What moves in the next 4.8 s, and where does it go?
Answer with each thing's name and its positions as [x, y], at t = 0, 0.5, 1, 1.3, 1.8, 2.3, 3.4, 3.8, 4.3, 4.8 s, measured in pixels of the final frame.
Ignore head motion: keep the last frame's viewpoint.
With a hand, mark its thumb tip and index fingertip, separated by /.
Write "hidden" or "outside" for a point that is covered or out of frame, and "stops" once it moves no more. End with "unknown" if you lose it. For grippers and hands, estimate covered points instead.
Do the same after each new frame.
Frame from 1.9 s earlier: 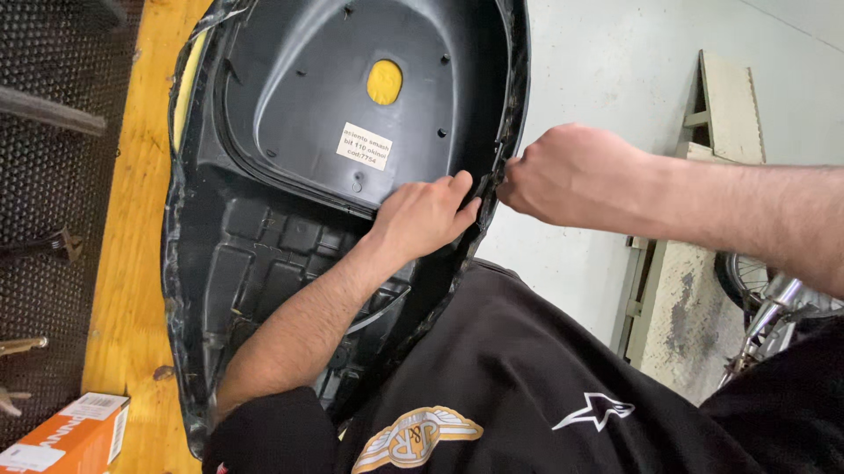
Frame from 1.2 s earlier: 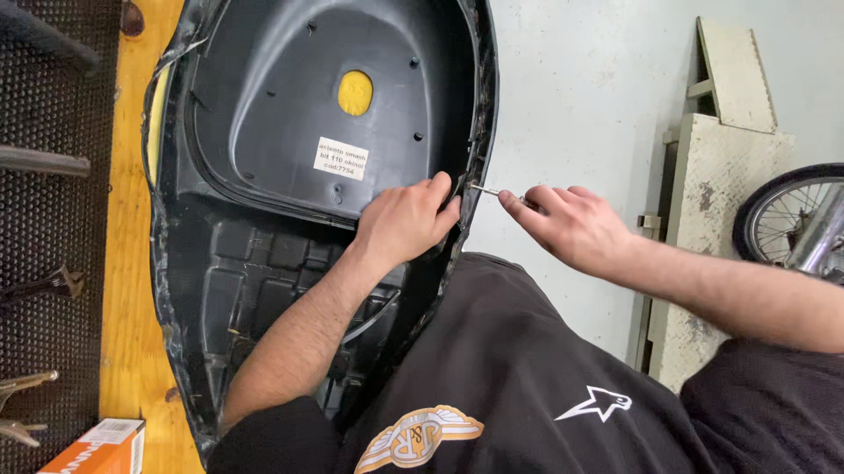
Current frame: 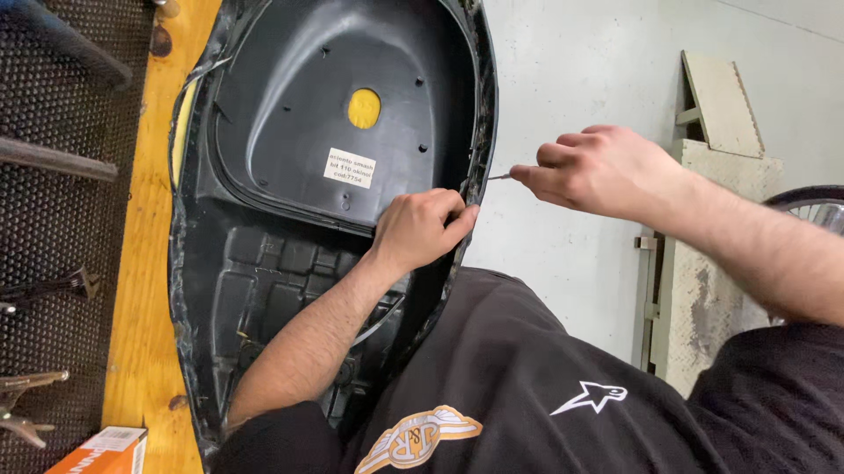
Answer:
small metal screwdriver: [514, 175] [494, 174] [480, 167] [507, 182] [504, 182] [499, 160] [501, 167] [508, 162] [518, 155] [488, 124]
right hand: [530, 172]/[538, 174] [516, 176]/[532, 181] [500, 171]/[513, 177] [513, 189]/[508, 188] [519, 187]/[505, 184] [521, 162]/[523, 163] [519, 179]/[518, 174] [525, 158]/[535, 173] [527, 158]/[537, 162] [517, 124]/[491, 125]

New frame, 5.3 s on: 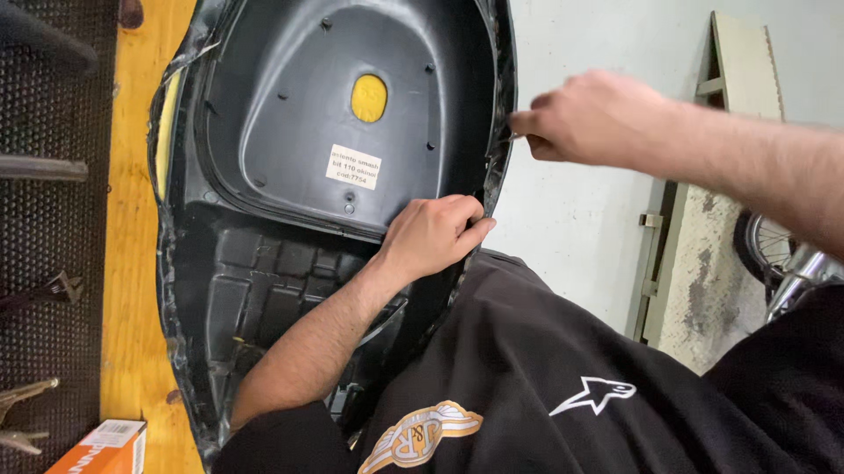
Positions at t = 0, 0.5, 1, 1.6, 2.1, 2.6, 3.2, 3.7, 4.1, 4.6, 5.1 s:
small metal screwdriver: [521, 136] [533, 138] [532, 98] [501, 96] [519, 107] [511, 84] [514, 100] [512, 94] [506, 89] [508, 94] [510, 98]
right hand: [530, 147]/[527, 131] [546, 141]/[558, 152] [548, 98]/[549, 93] [536, 91]/[522, 100] [533, 107]/[530, 98] [547, 82]/[540, 90] [540, 96]/[519, 95] [542, 88]/[512, 90] [553, 76]/[545, 92] [542, 93]/[536, 116] [555, 88]/[512, 93]

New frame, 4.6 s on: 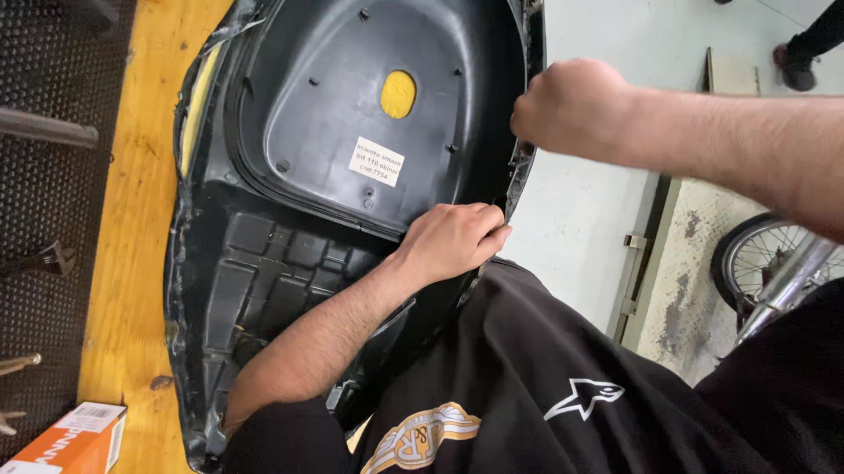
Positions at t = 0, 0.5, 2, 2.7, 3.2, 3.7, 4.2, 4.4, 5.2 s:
small metal screwdriver: [534, 107] [534, 112] [560, 116] [559, 109] [563, 107] [556, 108] [545, 111] [551, 115] [527, 110]
right hand: [566, 110]/[556, 132] [581, 107]/[537, 107] [568, 126]/[563, 123] [570, 115]/[572, 104] [577, 112]/[568, 109] [574, 105]/[589, 108] [566, 114]/[564, 104] [557, 132]/[552, 107] [562, 106]/[561, 109]

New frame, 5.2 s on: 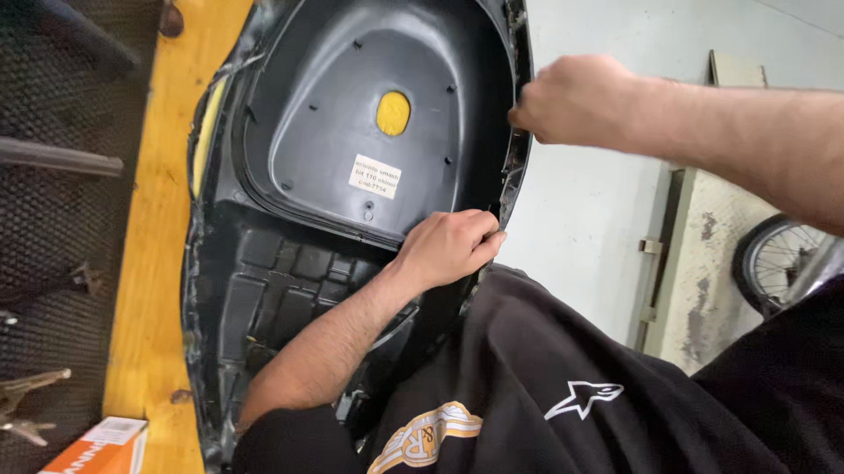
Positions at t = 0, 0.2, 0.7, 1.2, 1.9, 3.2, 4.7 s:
small metal screwdriver: [516, 121] [528, 130] [542, 125] [531, 90] [528, 96] [527, 97] hidden
right hand: [549, 116]/[548, 119] [546, 140]/[537, 123] [551, 125]/[552, 124] [582, 82]/[546, 89] [550, 102]/[548, 97] [548, 96]/[529, 90] [551, 40]/[547, 57]

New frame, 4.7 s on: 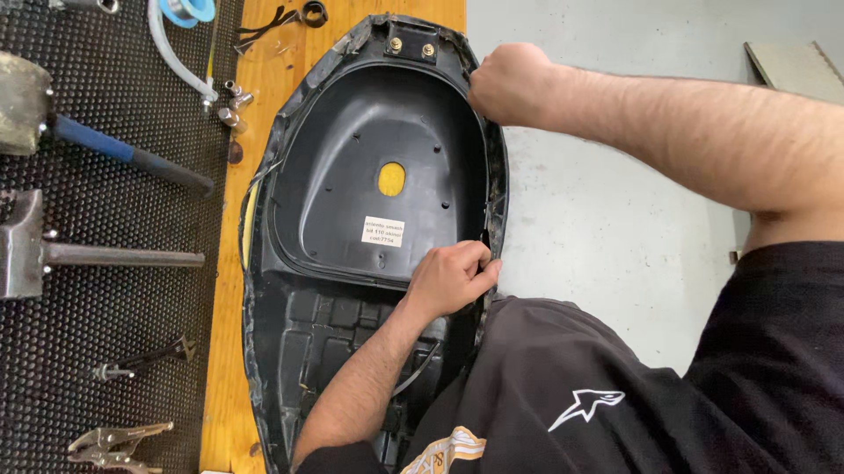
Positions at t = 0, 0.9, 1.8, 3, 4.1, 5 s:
small metal screwdriver: hidden [498, 107] hidden hidden hidden [489, 87]
right hand: [507, 95]/[510, 108] [496, 116]/[516, 103] [489, 95]/[489, 117] [496, 121]/[500, 102] [496, 92]/[506, 79] [489, 106]/[505, 86]

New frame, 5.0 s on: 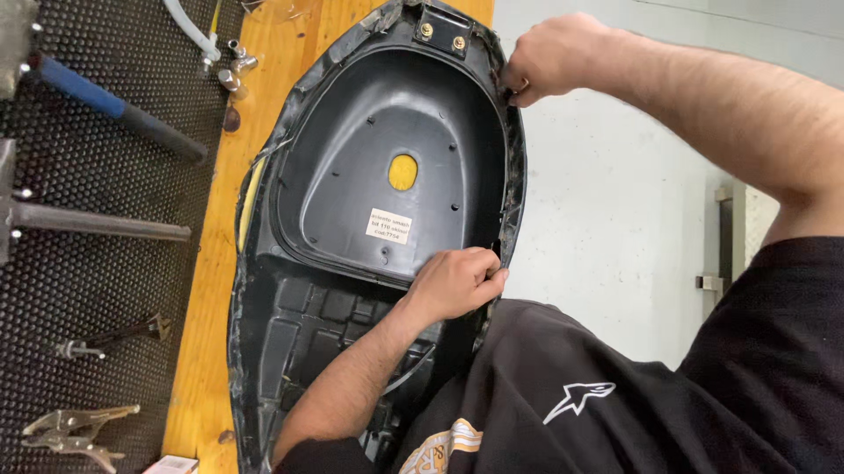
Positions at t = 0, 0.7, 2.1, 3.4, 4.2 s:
small metal screwdriver: [514, 90] [522, 87] [527, 66] [513, 53] [500, 32]
right hand: [513, 109]/[531, 91] [518, 92]/[540, 86] [520, 69]/[542, 67] [508, 57]/[521, 53] [505, 29]/[532, 28]

